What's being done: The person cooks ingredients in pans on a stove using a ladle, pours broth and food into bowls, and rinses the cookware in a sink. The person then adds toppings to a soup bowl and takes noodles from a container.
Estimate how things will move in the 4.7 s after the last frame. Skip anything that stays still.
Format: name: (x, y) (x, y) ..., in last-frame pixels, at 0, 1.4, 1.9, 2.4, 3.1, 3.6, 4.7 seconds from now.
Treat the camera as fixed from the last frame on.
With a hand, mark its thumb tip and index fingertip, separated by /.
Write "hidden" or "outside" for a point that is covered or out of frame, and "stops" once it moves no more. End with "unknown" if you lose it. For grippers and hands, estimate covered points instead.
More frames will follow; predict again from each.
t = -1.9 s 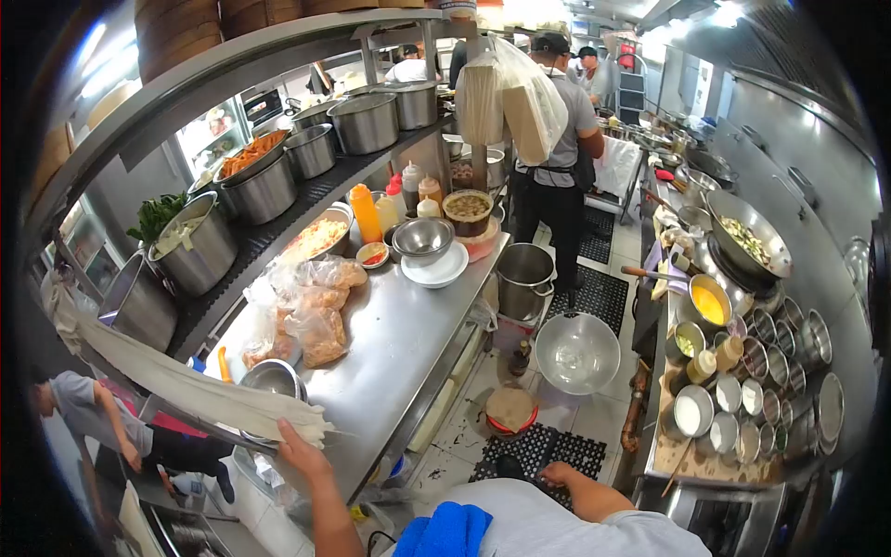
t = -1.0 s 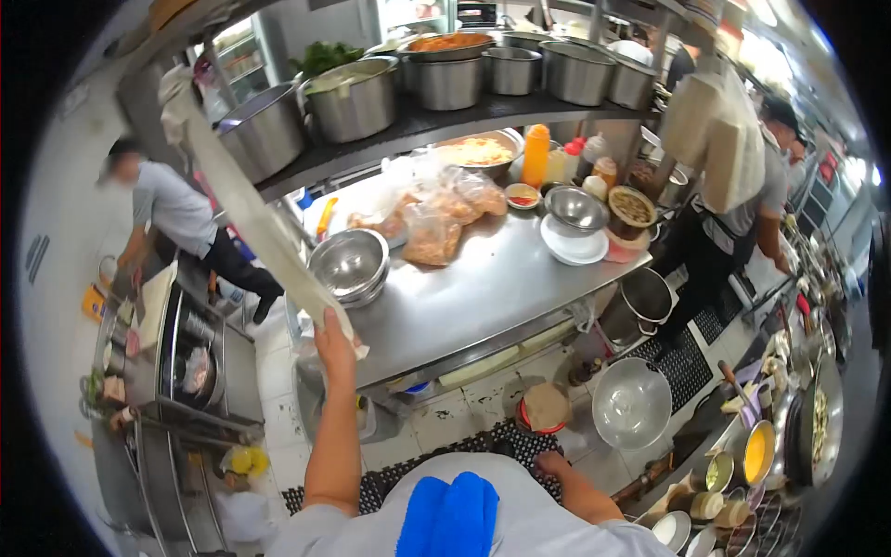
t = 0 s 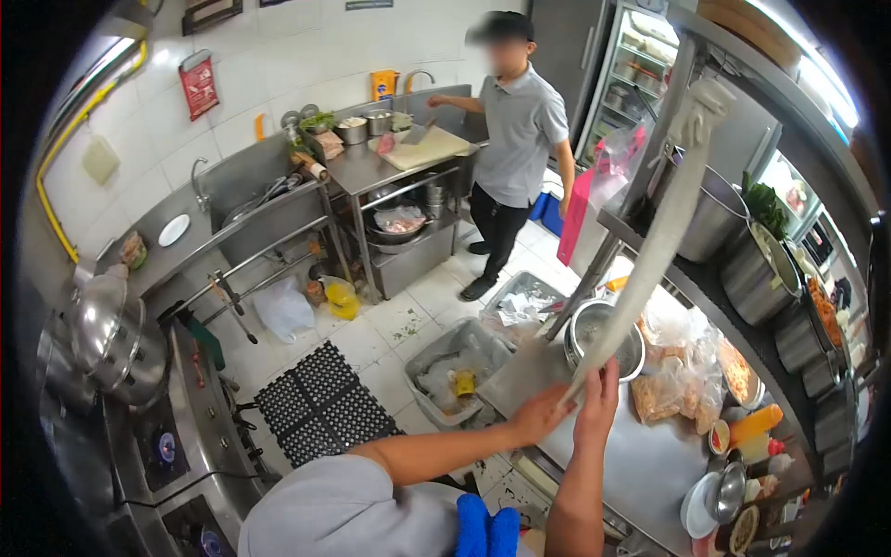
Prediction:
long white cloth towel: (661, 244) (582, 237) (582, 237) (582, 237) (582, 237) (582, 237) hidden
left hand: (567, 403)/(571, 385) (319, 494)/(320, 493) (345, 455)/(347, 461) (367, 463)/(366, 470) (367, 469)/(366, 477) (345, 506)/(342, 509) (337, 533)/(337, 533)
right hand: (591, 374)/(597, 353) (460, 372)/(464, 370) (453, 372)/(460, 373) stops

